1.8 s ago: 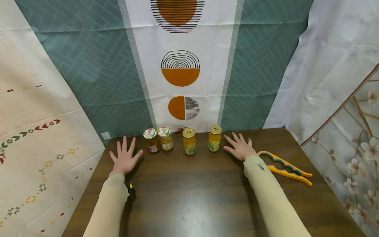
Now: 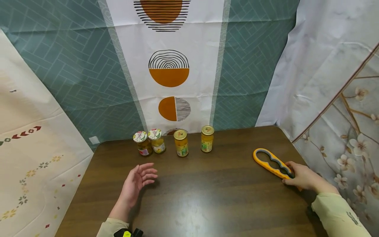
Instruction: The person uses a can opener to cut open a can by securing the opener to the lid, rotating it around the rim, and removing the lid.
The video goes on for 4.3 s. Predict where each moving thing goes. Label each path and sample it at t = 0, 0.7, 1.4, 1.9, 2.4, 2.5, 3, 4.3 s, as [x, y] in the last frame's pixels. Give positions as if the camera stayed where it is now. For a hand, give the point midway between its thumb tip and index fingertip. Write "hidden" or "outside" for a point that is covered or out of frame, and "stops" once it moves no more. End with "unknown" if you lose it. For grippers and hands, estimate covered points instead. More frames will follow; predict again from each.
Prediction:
orange and gray jar opener: [276, 165] [277, 165] [276, 164] [280, 159] [280, 150] [278, 149] [268, 147] [248, 148]
left hand: [144, 165] [149, 164] [154, 166] [159, 165] [180, 159] [187, 156] [200, 145] [208, 140]
right hand: [282, 173] [289, 172] [287, 171] [287, 168] [286, 162] [285, 158] [278, 151] [256, 154]

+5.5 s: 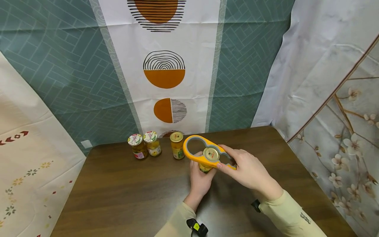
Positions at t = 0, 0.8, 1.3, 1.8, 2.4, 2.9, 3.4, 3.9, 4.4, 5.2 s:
orange and gray jar opener: [212, 154] [211, 154] [216, 158] [215, 167] [222, 161] [234, 157] [248, 159] [254, 159] [254, 157] [253, 156]
tall glass jar of yellow fruit: [207, 165] [206, 166] [211, 172] [212, 184] [212, 180] [215, 175] [220, 163] [224, 148] [225, 142] [223, 143]
gold jar lid with white underside: [211, 154] [211, 154] [216, 159] [215, 168] [222, 161] [234, 157] [248, 160] [254, 159] [254, 157] [253, 156]
left hand: [211, 159] [212, 160] [217, 171] [214, 185] [214, 181] [220, 176] [224, 163] [229, 149] [225, 143] [223, 144]
right hand: [216, 156] [216, 159] [220, 163] [220, 172] [225, 167] [238, 164] [251, 167] [256, 166] stops

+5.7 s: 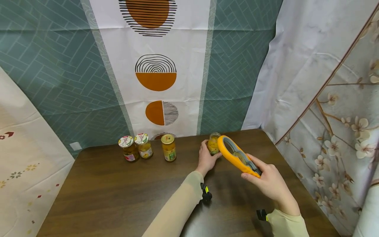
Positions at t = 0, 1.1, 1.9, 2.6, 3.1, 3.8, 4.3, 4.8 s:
orange and gray jar opener: [240, 157] [212, 168] [213, 167] [231, 151] [237, 149] [235, 150] stops
gold jar lid with white underside: [240, 157] [210, 169] [210, 170] [208, 173] [205, 172] [214, 171] [218, 168] [218, 166]
left hand: [213, 146] [209, 165] [208, 167] [205, 168] [204, 167] [217, 170] stops
right hand: [242, 165] [215, 174] [216, 173] [233, 160] [240, 157] [238, 158] stops

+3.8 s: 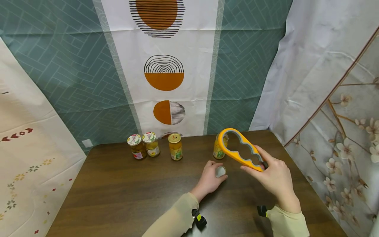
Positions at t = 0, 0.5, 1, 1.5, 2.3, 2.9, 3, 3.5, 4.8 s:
orange and gray jar opener: [242, 150] [241, 151] [240, 152] [238, 153] [237, 154] [234, 154] [233, 155] [230, 157] [227, 158]
gold jar lid with white underside: [220, 171] [224, 169] [224, 166] stops
left hand: [223, 170] [226, 169] [224, 170] [222, 171] [222, 172] [216, 168] [211, 166] [177, 150] [177, 145]
right hand: [245, 159] [245, 159] [243, 160] [241, 161] [241, 161] [238, 162] [237, 163] [233, 164] [231, 165]

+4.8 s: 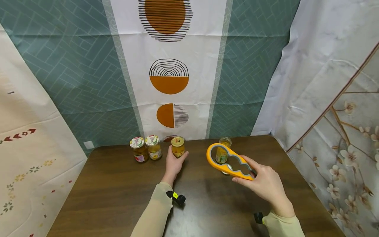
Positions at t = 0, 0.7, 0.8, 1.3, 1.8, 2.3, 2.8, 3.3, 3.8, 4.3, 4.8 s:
orange and gray jar opener: [231, 163] [230, 165] [229, 165] [231, 165] [229, 165] [212, 160] [206, 163] [204, 164] [205, 164] [204, 170] [209, 163]
tall glass jar of yellow fruit: [178, 150] [177, 152] [178, 152] [178, 151] [177, 153] [192, 167] [199, 175] [200, 177] [200, 177] [200, 185] [201, 182]
gold jar lid with white underside: [178, 142] [177, 143] [177, 143] [177, 143] [176, 144] [195, 155] [204, 165] [205, 165] [205, 166] [204, 172] [209, 164]
left hand: [180, 148] [180, 150] [180, 150] [180, 151] [181, 152] [197, 164] [206, 176] [207, 174] [207, 176] [204, 187] [206, 186]
right hand: [235, 169] [234, 171] [234, 170] [235, 170] [232, 172] [215, 166] [209, 169] [208, 167] [210, 171] [208, 176] [214, 169]

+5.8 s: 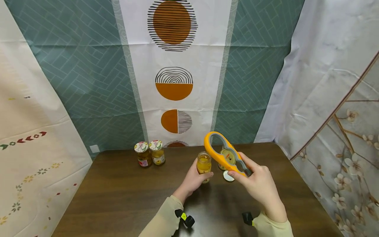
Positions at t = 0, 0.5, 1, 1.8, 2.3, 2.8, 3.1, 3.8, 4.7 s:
orange and gray jar opener: [227, 155] [232, 154] [230, 154] [229, 156] [228, 157] [221, 159] [215, 161] [210, 168] [211, 170]
tall glass jar of yellow fruit: [204, 167] [208, 158] [209, 156] stops
gold jar lid with white underside: [228, 157] [232, 155] [230, 156] [229, 157] [228, 157] [221, 160] [216, 163] [210, 170] [211, 171]
left hand: [208, 166] [210, 159] [213, 157] [211, 155] [205, 153] [189, 154] [196, 155] [207, 164] [208, 165]
right hand: [230, 164] [234, 162] [232, 163] [232, 163] [231, 163] [225, 165] [220, 168] [215, 174] [215, 174]

